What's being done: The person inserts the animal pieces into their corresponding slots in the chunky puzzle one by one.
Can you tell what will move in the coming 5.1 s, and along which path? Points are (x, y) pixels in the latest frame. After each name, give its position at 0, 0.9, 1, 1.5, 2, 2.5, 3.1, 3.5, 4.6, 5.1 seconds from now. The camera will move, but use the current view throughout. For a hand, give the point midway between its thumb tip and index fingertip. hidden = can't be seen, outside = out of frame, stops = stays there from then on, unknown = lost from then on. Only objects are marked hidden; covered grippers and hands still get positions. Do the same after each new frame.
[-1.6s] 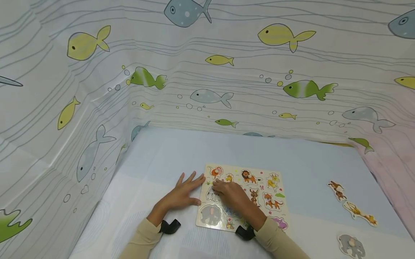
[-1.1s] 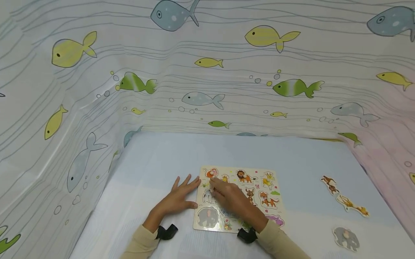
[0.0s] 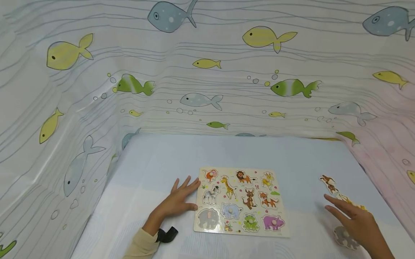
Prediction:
gray elephant puzzle piece: (344, 238) (344, 236) (345, 236) (343, 235) (342, 235) (333, 231) (286, 214) (254, 207) (210, 216) (206, 218)
right hand: (321, 202) (347, 230) (346, 232) (341, 234) (342, 231) (333, 224) (286, 213) (252, 205) (206, 213) (198, 216)

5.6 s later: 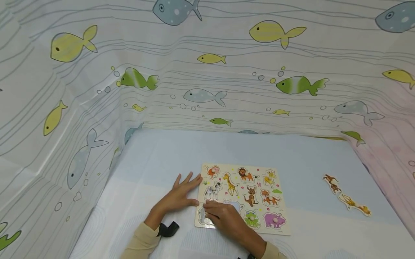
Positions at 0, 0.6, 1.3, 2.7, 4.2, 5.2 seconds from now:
yellow giraffe puzzle piece: (354, 204) (354, 204) (354, 204) (351, 201) (331, 187) (261, 171)
right hand: (200, 213) (201, 211) (267, 191) (363, 203) (336, 181) (257, 166)

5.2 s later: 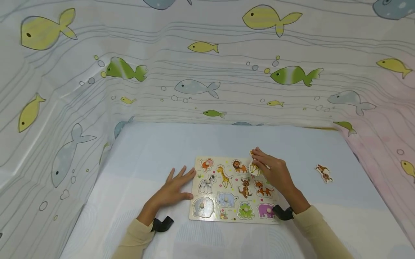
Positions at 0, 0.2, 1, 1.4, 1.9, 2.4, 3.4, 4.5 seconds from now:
yellow giraffe puzzle piece: (254, 165) (244, 167) (226, 178) stops
right hand: (250, 160) (239, 160) (219, 172) (218, 175) (217, 177) (217, 177) (233, 164) (329, 173)

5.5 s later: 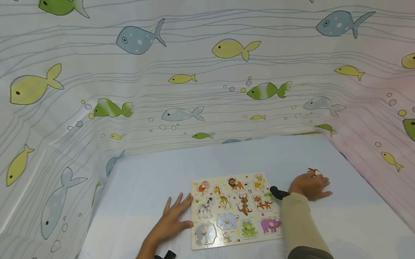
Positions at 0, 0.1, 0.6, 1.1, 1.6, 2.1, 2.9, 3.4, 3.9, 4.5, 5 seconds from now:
brown kangaroo puzzle piece: (314, 173) (314, 173) (307, 173) (299, 172) (265, 180) (254, 189) (247, 200) (245, 202) stops
right hand: (316, 175) (315, 174) (309, 174) (298, 169) (266, 178) (251, 186) (245, 197) (241, 200) stops

